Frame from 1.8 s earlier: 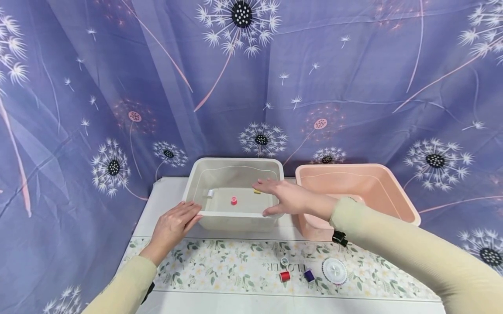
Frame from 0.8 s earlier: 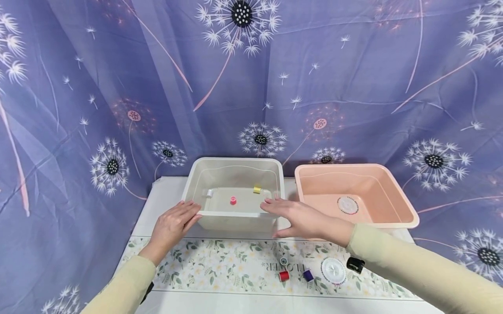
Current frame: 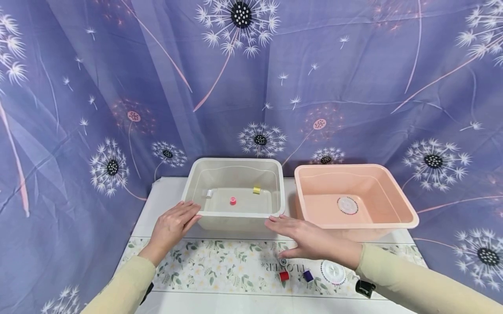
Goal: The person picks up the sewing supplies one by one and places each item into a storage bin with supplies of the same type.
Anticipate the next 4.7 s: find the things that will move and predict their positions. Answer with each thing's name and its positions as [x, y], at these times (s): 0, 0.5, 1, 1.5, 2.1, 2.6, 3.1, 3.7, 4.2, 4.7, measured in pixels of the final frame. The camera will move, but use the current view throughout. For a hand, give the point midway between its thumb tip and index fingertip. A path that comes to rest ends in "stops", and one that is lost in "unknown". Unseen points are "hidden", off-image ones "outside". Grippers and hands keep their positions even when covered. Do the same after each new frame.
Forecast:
dark green thread spool: [283, 263] [283, 263] [283, 263] [283, 263] [283, 263] [283, 263] [283, 263] [283, 261] [281, 260] [277, 255]
right hand: [275, 240] [276, 252] [279, 255] [281, 257] [280, 258] [281, 258] [280, 260] [281, 260] [279, 259] [275, 254]

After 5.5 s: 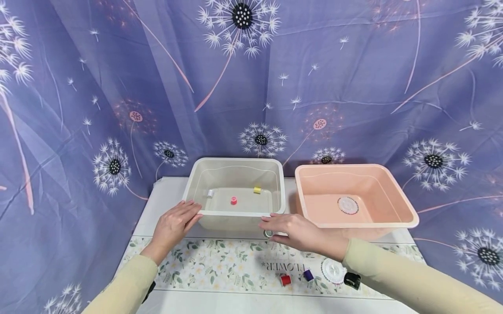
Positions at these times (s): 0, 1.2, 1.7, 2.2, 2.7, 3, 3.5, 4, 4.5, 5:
dark green thread spool: [269, 233] [259, 205] [254, 197] [247, 191] [245, 184] [243, 183] [242, 184] [241, 185] [239, 185] [244, 198]
right hand: [267, 233] [258, 204] [253, 197] [246, 191] [244, 184] stops

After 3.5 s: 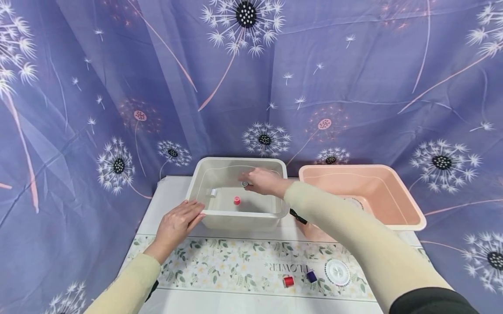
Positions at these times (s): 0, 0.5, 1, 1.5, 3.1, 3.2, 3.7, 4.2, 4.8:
dark green thread spool: [245, 184] [244, 185] [242, 185] [247, 199] stops
right hand: [244, 186] [244, 187] [243, 188] [243, 186] [253, 189] [255, 191] [261, 198] [263, 204] [268, 209]

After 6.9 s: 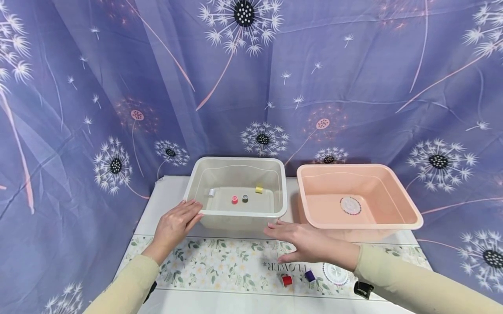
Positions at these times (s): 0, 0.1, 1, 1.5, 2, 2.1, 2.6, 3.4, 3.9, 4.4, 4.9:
red thread spool: [287, 280] [287, 280] [287, 280] [287, 280] [287, 280] [287, 280] [287, 280] [286, 279] [285, 274] [284, 271] [282, 265]
right hand: [274, 246] [274, 249] [281, 260] [283, 262] [283, 266] [283, 268] [285, 273] [285, 276] [285, 273] [285, 270] [283, 265]

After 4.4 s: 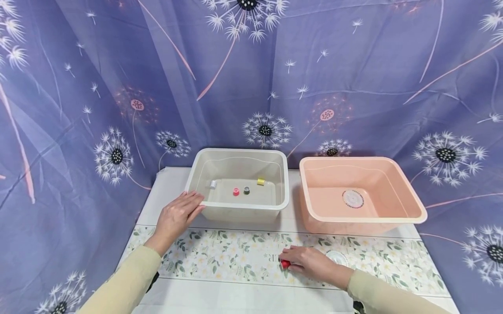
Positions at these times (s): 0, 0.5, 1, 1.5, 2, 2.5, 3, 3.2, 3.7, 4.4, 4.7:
red thread spool: [285, 264] [283, 258] [279, 252] [272, 244] [268, 231] [263, 210] [257, 195] [255, 191] [248, 182] [246, 177] [244, 177]
right hand: [286, 263] [284, 257] [280, 252] [273, 244] [270, 230] [266, 210] [260, 195] [257, 191] [250, 183] [248, 178] [247, 178]

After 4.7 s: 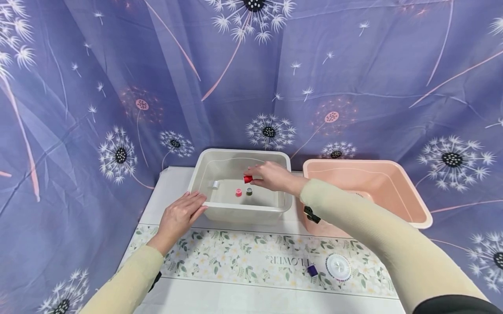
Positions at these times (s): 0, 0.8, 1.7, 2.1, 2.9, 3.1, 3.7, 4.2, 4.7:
red thread spool: [248, 179] [247, 176] [245, 193] stops
right hand: [250, 179] [249, 179] [247, 177] [249, 177] [251, 181] [253, 183] [261, 188] [270, 195] [279, 204]

